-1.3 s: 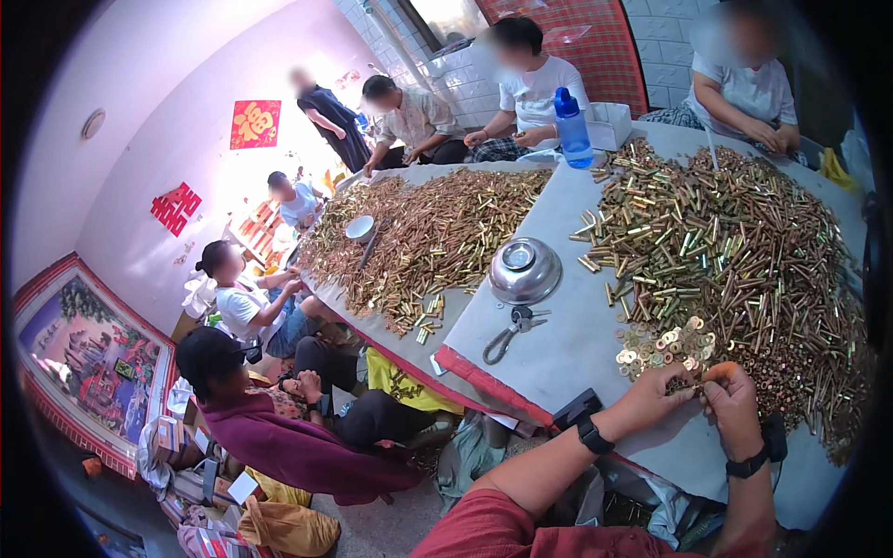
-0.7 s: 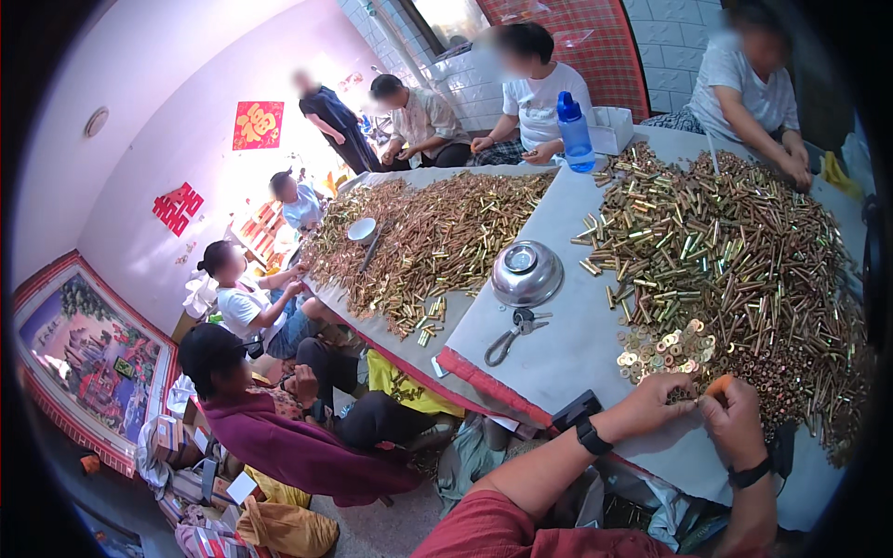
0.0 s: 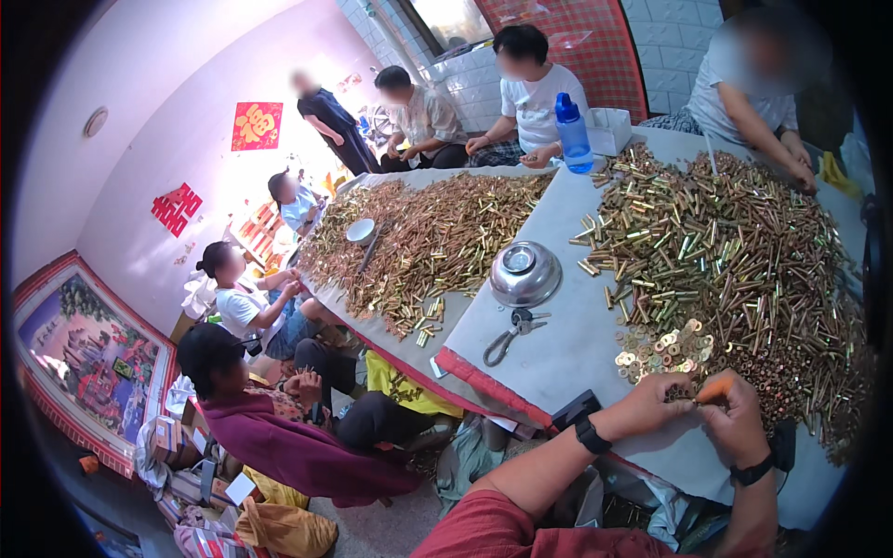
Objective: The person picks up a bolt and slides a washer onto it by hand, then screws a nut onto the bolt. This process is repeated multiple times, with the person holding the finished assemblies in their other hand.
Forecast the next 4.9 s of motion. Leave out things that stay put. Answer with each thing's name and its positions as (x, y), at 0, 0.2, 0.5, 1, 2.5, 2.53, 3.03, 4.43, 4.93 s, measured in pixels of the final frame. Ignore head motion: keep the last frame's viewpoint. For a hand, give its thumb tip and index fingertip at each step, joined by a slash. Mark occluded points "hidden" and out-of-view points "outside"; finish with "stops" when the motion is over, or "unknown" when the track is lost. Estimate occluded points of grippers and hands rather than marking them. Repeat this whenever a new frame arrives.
bunch of brass-colored bolt assemblies: (679, 392) (679, 393) (680, 387) (673, 386) (675, 378) (674, 378) (669, 375) (659, 365) (660, 362)
left hand: (687, 406)/(686, 398) (690, 408)/(687, 400) (691, 401)/(685, 395) (683, 391)/(684, 380) (680, 398)/(683, 380) (680, 397)/(682, 380) (683, 376)/(680, 377) (675, 363)/(674, 362) (673, 352)/(675, 352)
right hand: (699, 406)/(707, 396) (696, 407)/(708, 401) (695, 395)/(706, 392) (707, 394)/(706, 389) (734, 362)/(744, 347) (733, 362)/(743, 347) (731, 361)/(738, 348) (751, 352)/(753, 347) (680, 420)/(679, 413)

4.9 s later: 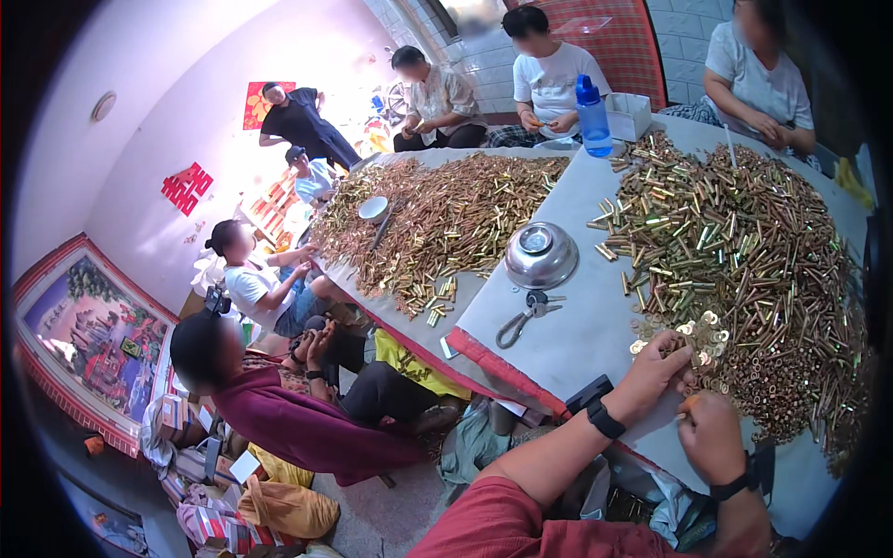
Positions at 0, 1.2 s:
right hand: (692, 416)/(691, 408) (708, 390)/(718, 380)

